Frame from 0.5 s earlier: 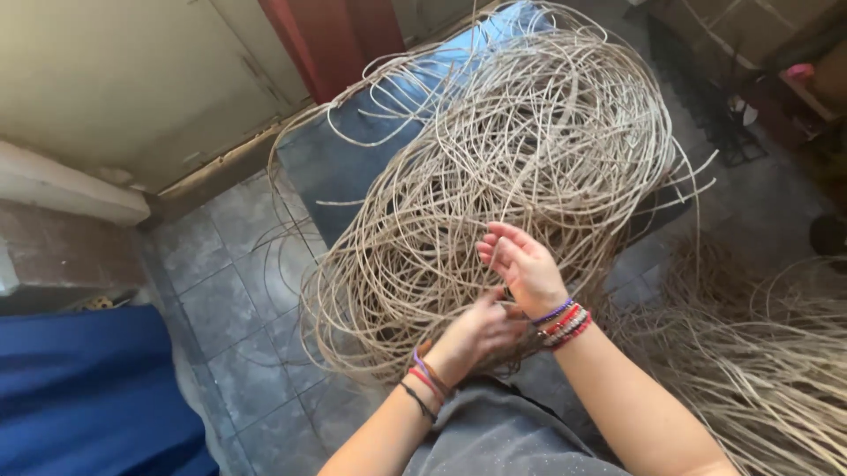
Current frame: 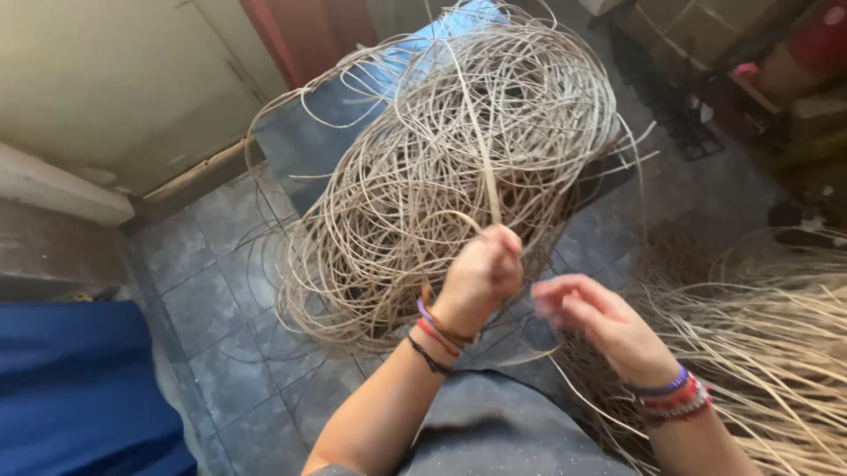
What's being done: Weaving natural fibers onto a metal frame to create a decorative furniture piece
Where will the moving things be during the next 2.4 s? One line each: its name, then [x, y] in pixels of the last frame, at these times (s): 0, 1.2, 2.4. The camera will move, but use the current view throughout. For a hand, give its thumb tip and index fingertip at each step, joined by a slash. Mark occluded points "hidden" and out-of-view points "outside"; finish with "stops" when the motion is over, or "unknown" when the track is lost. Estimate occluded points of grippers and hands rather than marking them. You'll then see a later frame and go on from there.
long flat wicker strip: [498, 222] [507, 241] outside
left hand: [505, 238]/[516, 256] [493, 201]/[510, 188] outside
right hand: [563, 299]/[542, 290] [519, 272]/[508, 295] outside

